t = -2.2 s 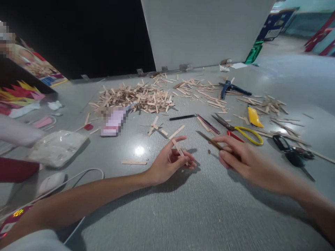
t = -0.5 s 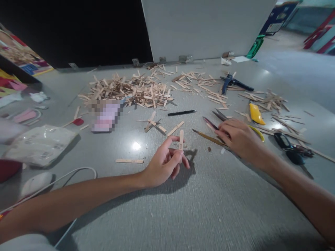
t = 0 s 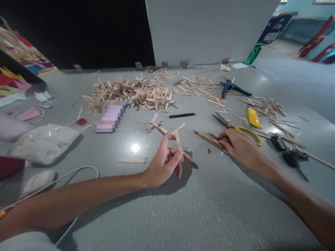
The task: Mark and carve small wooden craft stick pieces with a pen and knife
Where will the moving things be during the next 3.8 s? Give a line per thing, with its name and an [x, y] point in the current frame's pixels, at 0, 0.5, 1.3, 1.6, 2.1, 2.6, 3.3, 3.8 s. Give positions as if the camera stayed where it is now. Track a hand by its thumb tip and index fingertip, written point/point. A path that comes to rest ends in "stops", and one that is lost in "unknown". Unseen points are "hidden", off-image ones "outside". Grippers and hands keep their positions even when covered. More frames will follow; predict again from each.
small wooden craft stick: [178, 142] [179, 154] [178, 146] [178, 148] [178, 148] [179, 149] [182, 147] [182, 145]
maroon pen-style craft knife: [220, 140] [224, 138] [200, 153] [198, 155] [199, 154] [199, 156] [198, 159] [203, 160]
left hand: [189, 149]/[180, 143] [193, 156]/[186, 159] [184, 141]/[174, 146] [184, 142]/[176, 148] [184, 142]/[175, 147] [184, 143]/[175, 147] [184, 143]/[174, 148] [191, 150]/[185, 143]
right hand: [219, 138]/[217, 142] [221, 137]/[223, 140] [211, 163]/[198, 155] [209, 164]/[202, 158] [209, 164]/[204, 157] [209, 165]/[203, 158] [207, 169]/[201, 159] [207, 164]/[200, 161]

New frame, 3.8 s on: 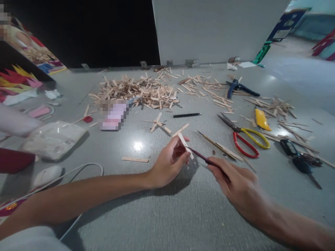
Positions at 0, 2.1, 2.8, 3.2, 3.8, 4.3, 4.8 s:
small wooden craft stick: [186, 146] [190, 162] hidden hidden hidden [184, 151] [185, 152]
maroon pen-style craft knife: [208, 162] hidden hidden [202, 175] [216, 161] [211, 172] [214, 171]
left hand: [196, 150]/[189, 144] [185, 165]/[196, 146] [187, 166]/[197, 148] [190, 166]/[198, 146] [194, 158]/[184, 131] [190, 150]/[191, 152] [190, 150]/[189, 155]

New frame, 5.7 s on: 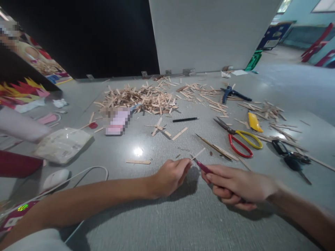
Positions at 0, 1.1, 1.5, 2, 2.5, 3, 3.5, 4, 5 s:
small wooden craft stick: [197, 155] [194, 152] [194, 148] [196, 165] [202, 161] [199, 157] [203, 161] [203, 141] [190, 151]
maroon pen-style craft knife: [207, 171] [200, 170] [200, 164] [206, 176] [205, 182] [201, 175] [201, 178] [215, 151] [212, 162]
left hand: [190, 165]/[190, 171] [190, 159]/[187, 170] [190, 156]/[189, 166] [190, 169]/[194, 170] [191, 172]/[193, 175] [189, 168]/[191, 174] [190, 170]/[191, 178] [187, 151]/[190, 144] [192, 154]/[192, 140]
right hand: [198, 179]/[206, 185] [183, 172]/[191, 177] [193, 166]/[201, 173] [196, 174]/[209, 184] [193, 178]/[205, 188] [186, 174]/[199, 182] [185, 178]/[197, 185] [209, 150]/[205, 156] [213, 163]/[199, 158]

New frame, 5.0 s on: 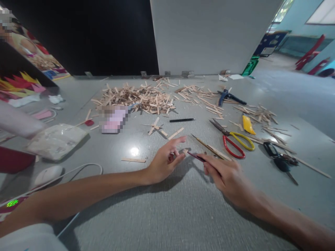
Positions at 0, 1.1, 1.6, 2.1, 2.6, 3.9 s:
small wooden craft stick: [185, 151] [186, 165] [184, 157] [187, 158] [195, 166] [190, 168]
maroon pen-style craft knife: [202, 160] [198, 169] [223, 144] [201, 106] stops
left hand: [187, 153]/[187, 140] [190, 176]/[187, 172] [185, 163]/[187, 166] [184, 162]/[191, 159] [189, 169]/[189, 172] [193, 169]/[183, 181]
right hand: [206, 162]/[193, 158] [203, 166]/[209, 174] [222, 142]/[221, 142] [214, 144]/[207, 135] [203, 165]/[195, 166] [198, 180]/[189, 175]

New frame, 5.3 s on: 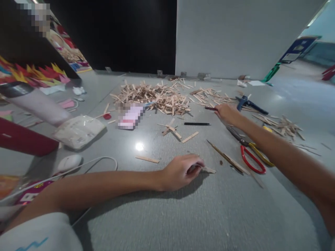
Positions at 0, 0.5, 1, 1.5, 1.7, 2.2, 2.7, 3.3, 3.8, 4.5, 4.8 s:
small wooden craft stick: [208, 169] [208, 169] [207, 170] [202, 181] [204, 182] [206, 174] stops
maroon pen-style craft knife: [212, 109] [226, 119] [239, 161] [239, 161] [242, 165] [237, 173] [233, 175] [232, 175] [232, 177] [221, 176] [219, 176]
left hand: [200, 168]/[204, 170] [204, 178]/[200, 175] [199, 172]/[204, 173] [201, 176]/[209, 176] [203, 179]/[208, 179] [210, 189]/[207, 166] [202, 186]/[208, 183] [197, 187]/[211, 184] stops
right hand: [216, 112]/[215, 113] [223, 122]/[220, 119] [232, 158]/[230, 159] [229, 160]/[224, 159] [230, 160]/[224, 158] [234, 171]/[224, 169] [237, 175]/[223, 170] [235, 177]/[222, 171] [240, 177]/[224, 174] [229, 170]/[221, 173] [229, 170]/[223, 175]

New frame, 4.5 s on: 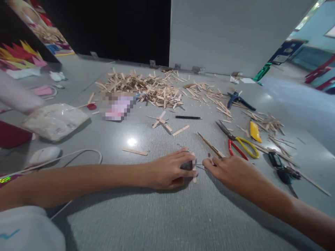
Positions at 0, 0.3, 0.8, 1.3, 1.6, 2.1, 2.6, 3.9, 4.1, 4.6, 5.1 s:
maroon pen-style craft knife: [206, 167] [206, 167] [214, 161] [237, 160] [227, 164] [227, 167] [228, 171] [229, 175] [229, 175] [229, 176] [230, 173]
left hand: [183, 179]/[198, 177] [184, 179]/[197, 177] [186, 177]/[196, 176] [185, 177]/[196, 176] [185, 176]/[196, 177] [182, 176]/[195, 179] [189, 190]/[193, 183] stops
right hand: [215, 162]/[209, 165] [216, 162]/[210, 167] [221, 161]/[205, 156] [214, 154]/[210, 162] [200, 160]/[204, 173] [201, 160]/[207, 174] [200, 162]/[206, 177] [202, 165]/[209, 178] [202, 164]/[207, 177] stops

